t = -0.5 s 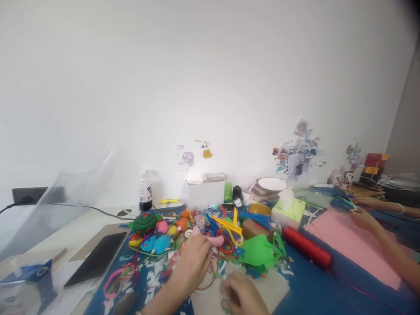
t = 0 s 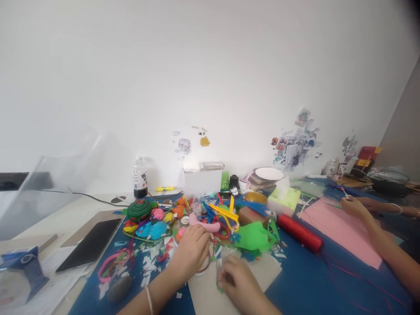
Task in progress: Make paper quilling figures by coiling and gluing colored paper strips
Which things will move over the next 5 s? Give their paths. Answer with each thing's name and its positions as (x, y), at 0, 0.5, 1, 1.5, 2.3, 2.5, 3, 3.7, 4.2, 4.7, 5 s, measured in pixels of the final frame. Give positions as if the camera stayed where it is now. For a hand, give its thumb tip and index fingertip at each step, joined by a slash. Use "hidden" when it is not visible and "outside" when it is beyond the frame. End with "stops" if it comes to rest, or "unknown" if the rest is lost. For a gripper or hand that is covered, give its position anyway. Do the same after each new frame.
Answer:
pink hot glue gun: (200, 225) (200, 225) (200, 225) (197, 223) (208, 207) (206, 209) (205, 211) stops
small green paper coil: (219, 285) hidden hidden hidden (179, 213) stops
left hand: (207, 241)/(210, 244) (206, 241)/(212, 241) (198, 227)/(200, 234) (184, 214)/(183, 220) (181, 210)/(179, 215) stops
right hand: (224, 284)/(219, 284) (219, 280)/(217, 280) (198, 228)/(199, 226) (205, 235)/(199, 222) (206, 212)/(204, 215) (205, 213)/(204, 214) (204, 216)/(203, 217) (205, 216)/(206, 215) (203, 218)/(204, 219) (204, 216)/(206, 217) (205, 216)/(207, 215)

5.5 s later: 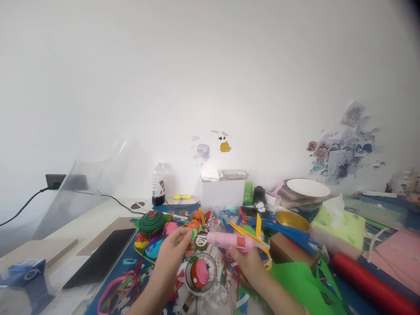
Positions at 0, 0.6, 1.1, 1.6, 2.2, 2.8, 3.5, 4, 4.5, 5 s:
pink hot glue gun: (230, 241) (229, 241) (230, 239) (231, 237) (220, 249) (223, 259) stops
small green paper coil: (194, 234) (195, 234) (196, 235) (199, 237) (203, 242) (211, 242) (220, 242) (221, 238) stops
pink and orange quilled figure: (200, 272) (200, 272) (200, 272) (200, 272) (200, 272) (200, 272) (205, 274) (205, 254) (211, 246) (212, 247)
left hand: (194, 230)/(194, 235) (196, 230)/(195, 234) (197, 230)/(195, 235) (199, 232)/(198, 236) (203, 238)/(202, 236) (212, 257)/(217, 242) (207, 258)/(210, 256) (206, 253)/(207, 245) (207, 240)/(210, 235) (209, 243)/(212, 234)
right hand: (228, 244)/(230, 241) (226, 244)/(226, 244) (227, 243)/(228, 241) (228, 239)/(228, 239) (235, 252)/(225, 241) (215, 258)/(213, 263) (225, 240)/(224, 244) (226, 238)/(226, 243) (226, 235)/(225, 242) (224, 235)/(225, 243)

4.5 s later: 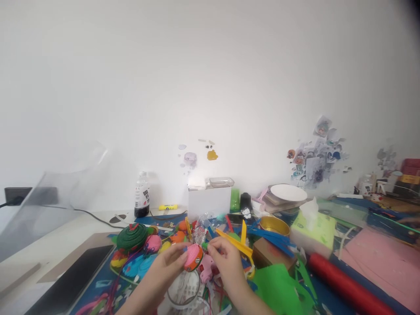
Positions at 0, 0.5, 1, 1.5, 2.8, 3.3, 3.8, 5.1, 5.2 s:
small green paper coil: (205, 247) (204, 248) (203, 248) (204, 250) (202, 251) (200, 253) (201, 256) (210, 247) (212, 246)
pink and orange quilled figure: (193, 257) (194, 258) (193, 259) (194, 259) (191, 259) (188, 261) (190, 263) (198, 251) (199, 249)
left hand: (189, 252)/(194, 247) (191, 255)/(195, 245) (192, 255)/(197, 247) (192, 255)/(196, 249) (190, 252)/(195, 250) (191, 250)/(192, 255) (192, 252)/(196, 255) (184, 244)/(194, 251) (189, 251)/(191, 260)
right hand: (209, 245)/(208, 253) (207, 245)/(208, 254) (206, 245)/(206, 256) (208, 244)/(206, 250) (211, 242)/(212, 249) (206, 245)/(206, 249) (201, 251)/(205, 260) (200, 262)/(202, 243) (201, 259)/(204, 242)

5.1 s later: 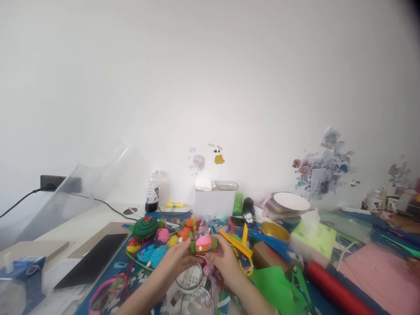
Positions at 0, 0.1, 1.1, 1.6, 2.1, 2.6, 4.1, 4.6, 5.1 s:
pink and orange quilled figure: (204, 244) (205, 242) (202, 243) (166, 230) (162, 239) stops
round grey disc: hidden hidden hidden outside outside outside (192, 262) stops
left hand: (193, 236)/(200, 245) (197, 244)/(197, 252) (190, 243)/(197, 245) (202, 274)/(211, 259) (212, 284)/(219, 270) (215, 277)/(217, 274) (141, 216)/(143, 214) (140, 233)/(148, 213) (141, 228)/(152, 210)
right hand: (205, 254)/(207, 239) (206, 252)/(209, 238) (203, 253)/(205, 237) (160, 240)/(163, 224) (164, 241)/(164, 226) outside (206, 262)/(199, 260) unknown

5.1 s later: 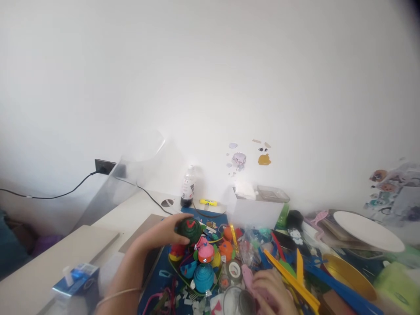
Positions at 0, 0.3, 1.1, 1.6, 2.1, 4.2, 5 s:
large dark green quilled figure: (189, 230) (177, 208) (190, 217) (190, 221) (190, 222) (186, 235) (183, 222)
orange quilled figure with blue dots: (226, 250) (226, 250) hidden hidden hidden (227, 246) (192, 243)
left hand: (185, 242)/(193, 217) (182, 213)/(177, 196) (194, 223)/(192, 205) (193, 226)/(192, 208) (195, 226)/(194, 210) (184, 241)/(191, 220) (185, 220)/(181, 213)
right hand: (257, 292)/(253, 293) (242, 258)/(235, 257) (218, 237)/(202, 237) (220, 236)/(206, 244) (212, 247)/(210, 239) (233, 259)/(226, 243) (193, 250)/(194, 234)

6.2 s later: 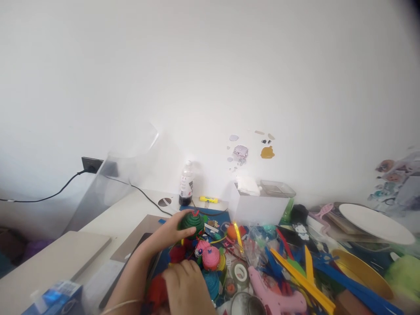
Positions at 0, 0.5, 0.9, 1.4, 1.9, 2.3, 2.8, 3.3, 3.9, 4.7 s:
large dark green quilled figure: (193, 224) (189, 226) (187, 232) (191, 235) (190, 234) (190, 237) (183, 234) (178, 237) (181, 235) (167, 215)
orange quilled figure with blue dots: (158, 292) (191, 256) (195, 260) (180, 310) hidden hidden hidden hidden hidden hidden
orange quilled figure with pink trim: (232, 233) (232, 233) (232, 233) (232, 232) (233, 230) (229, 225) (207, 232) (204, 235) (204, 234) (191, 244)
left hand: (194, 226)/(193, 211) (191, 228)/(189, 212) (192, 240)/(192, 213) (192, 246)/(197, 221) (193, 245)/(197, 221) (188, 252)/(198, 222) (179, 245)/(190, 219) (172, 250)/(184, 226) (178, 255)/(188, 221) (165, 205)/(168, 202)
right hand: (157, 309)/(161, 281) (192, 265)/(193, 247) (196, 275)/(195, 251) (233, 237)/(230, 224) (235, 231)/(234, 225) (229, 225)/(229, 217) (207, 235)/(205, 223) (207, 242)/(199, 229) (206, 245)/(199, 227) (190, 254)/(183, 239)

